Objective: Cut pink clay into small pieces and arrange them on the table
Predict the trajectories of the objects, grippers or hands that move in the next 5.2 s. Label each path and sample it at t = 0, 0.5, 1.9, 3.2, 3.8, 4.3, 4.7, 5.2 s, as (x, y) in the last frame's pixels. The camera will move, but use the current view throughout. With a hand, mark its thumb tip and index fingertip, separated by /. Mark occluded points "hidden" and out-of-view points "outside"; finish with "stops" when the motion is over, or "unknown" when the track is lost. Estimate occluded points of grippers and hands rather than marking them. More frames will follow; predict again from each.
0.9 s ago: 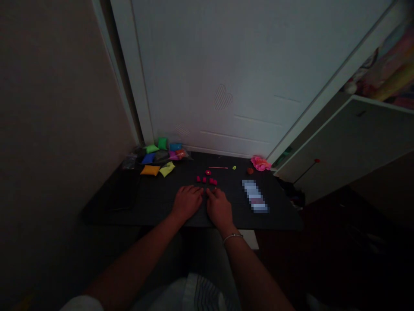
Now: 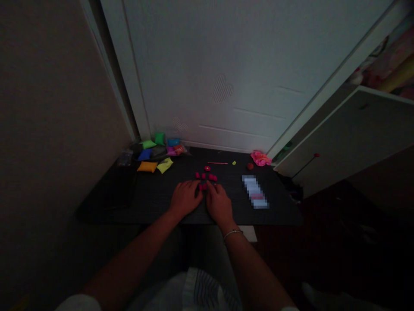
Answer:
small pink clay piece: (204, 187) (204, 187) hidden (203, 198) stops
left hand: (200, 191)/(201, 183) (198, 191)/(201, 186) (200, 191)/(202, 184) (206, 197)/(204, 188) stops
right hand: (210, 193)/(207, 182) (210, 194)/(207, 184) (211, 190)/(211, 186) (203, 201)/(200, 193) (202, 202)/(200, 196) stops

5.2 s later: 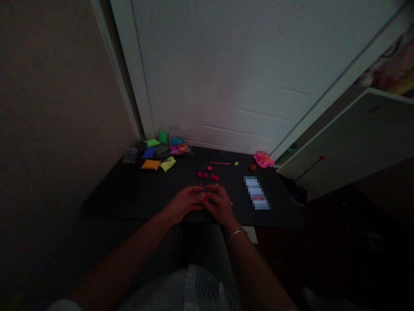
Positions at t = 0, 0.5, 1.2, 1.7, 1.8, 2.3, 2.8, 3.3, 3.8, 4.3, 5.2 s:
pink plastic clay knife: (232, 204) (232, 204) (232, 204) (232, 204) (232, 204) (232, 204) hidden hidden hidden hidden (217, 194)
small pink clay piece: (201, 186) (201, 186) (193, 179) (194, 182) (194, 182) (194, 183) (194, 183) (197, 184) stops
small pink clay piece: (204, 198) (205, 192) (206, 186) stops
left hand: (205, 195)/(203, 190) (200, 186)/(195, 183) (196, 174)/(195, 177) (195, 182)/(194, 180) (196, 182)/(196, 181) (197, 177)/(196, 183) (194, 186)/(198, 184) (200, 188)/(201, 185) (201, 187)/(201, 182) (199, 183)/(201, 182) (194, 202)/(193, 198)
right hand: (203, 201)/(201, 195) (202, 200)/(205, 185) (203, 185)/(205, 187) (206, 186)/(207, 188) (207, 186)/(208, 188) (207, 187)/(208, 186) (205, 192)/(204, 181) (205, 188)/(204, 185) (206, 185)/(204, 186) (208, 183)/(207, 185) (224, 201)/(224, 203)

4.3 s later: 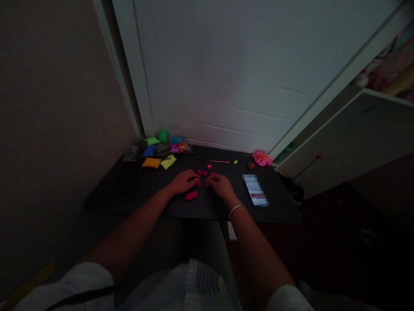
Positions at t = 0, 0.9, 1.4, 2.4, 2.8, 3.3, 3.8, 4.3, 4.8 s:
pink plastic clay knife: hidden (217, 191) (218, 200) (204, 202) (204, 204) (204, 205) (204, 206) (204, 205) (201, 203)
left hand: (199, 181)/(201, 180) (194, 199)/(193, 195) (198, 202)/(199, 199) (201, 201)/(201, 200) (200, 201)/(201, 200) (200, 202)/(201, 200) (200, 202)/(201, 199) (198, 199)/(198, 199) (194, 198)/(195, 196)
right hand: (208, 181)/(207, 183) (224, 198)/(223, 200) (221, 210)/(220, 201) (209, 216)/(207, 217) (208, 218)/(205, 220) (207, 217)/(204, 218) (208, 216)/(204, 217) (211, 220)/(207, 222) (205, 213)/(202, 213)

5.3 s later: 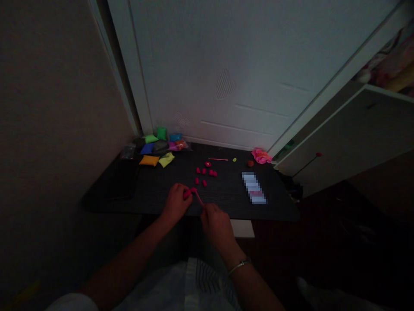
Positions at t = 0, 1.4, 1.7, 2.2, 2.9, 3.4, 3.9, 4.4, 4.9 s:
pink plastic clay knife: (199, 200) (220, 195) (225, 196) (229, 198) stops
small pink clay piece: (193, 190) (196, 191) (194, 192) (199, 196) (199, 211) (199, 214) (202, 216) (203, 217) (204, 219)
left hand: (189, 194)/(190, 192) (187, 193)/(189, 186) (194, 196)/(192, 189) (200, 200)/(202, 193) (203, 218)/(204, 199) (203, 220)/(204, 198) (202, 220)/(202, 196) (201, 216)/(200, 199) (203, 219)/(203, 202)
right hand: (206, 211)/(203, 212) (226, 203)/(222, 201) (234, 201)/(233, 196) (200, 208)/(205, 187) (200, 217)/(197, 209) (200, 219)/(197, 205) (202, 220)/(200, 206) (200, 222)/(199, 213) (198, 225)/(195, 215)

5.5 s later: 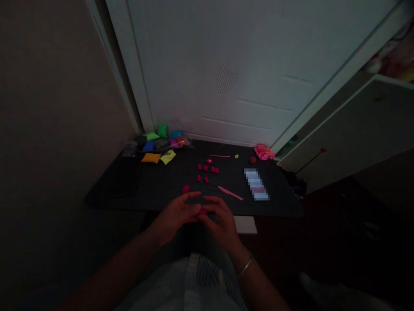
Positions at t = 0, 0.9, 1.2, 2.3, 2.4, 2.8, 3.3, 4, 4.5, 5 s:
pink plastic clay knife: (231, 194) (231, 194) (231, 194) (231, 194) (231, 194) (231, 194) (231, 194) (225, 191) (207, 194) (204, 193)
pink clay log: (186, 188) (186, 189) (185, 189) (185, 189) (185, 189) (185, 187) (197, 191) hidden hidden (198, 194)
small pink clay piece: (202, 212) (221, 186) (216, 179) stops
left hand: (201, 206)/(200, 195) (192, 195)/(190, 183) (191, 197)/(189, 185) (187, 193)/(186, 185) (187, 192)/(187, 186) (187, 191)/(186, 184) (197, 195)/(200, 188) (197, 200)/(203, 193) (195, 200)/(203, 195) (197, 197)/(202, 192)
right hand: (202, 217)/(199, 210) (221, 188)/(221, 185) (217, 179)/(217, 180) (214, 181)/(214, 178) (214, 182)/(214, 177) (213, 181)/(213, 175) (199, 195)/(197, 189) (230, 194)/(229, 195) (211, 199)/(209, 200) (209, 198)/(206, 200)

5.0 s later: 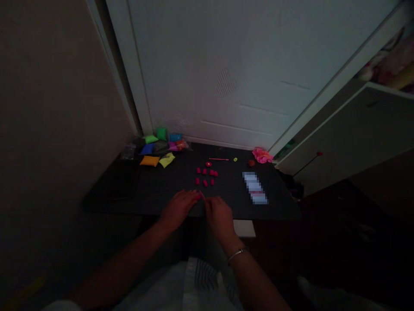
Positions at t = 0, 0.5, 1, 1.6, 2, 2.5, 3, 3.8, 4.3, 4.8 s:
pink plastic clay knife: (203, 197) (200, 195) (200, 198) (199, 200) (199, 201) (199, 203) (203, 202) (209, 183) (201, 188) (226, 176)
pink clay log: (197, 197) (197, 198) (196, 197) (195, 197) (195, 198) (195, 200) (187, 196) stops
small pink clay piece: hidden hidden hidden hidden (200, 197) (200, 197) (201, 196) (192, 179) (197, 179) (202, 168)
left hand: (196, 201)/(201, 196) (194, 202)/(200, 197) (194, 203)/(200, 198) (196, 202)/(201, 198) (197, 201)/(200, 198) (198, 200)/(199, 199) (192, 196)/(193, 195) (190, 176)/(193, 177) (200, 177)/(199, 176) (201, 166)/(200, 164)
right hand: (208, 201)/(205, 203) (206, 204)/(200, 202) (206, 207)/(200, 204) (205, 208)/(199, 204) (204, 209)/(198, 205) (206, 211)/(199, 208) (210, 211)/(203, 207) (214, 189)/(211, 187) (213, 191)/(207, 189) (230, 179)/(229, 181)

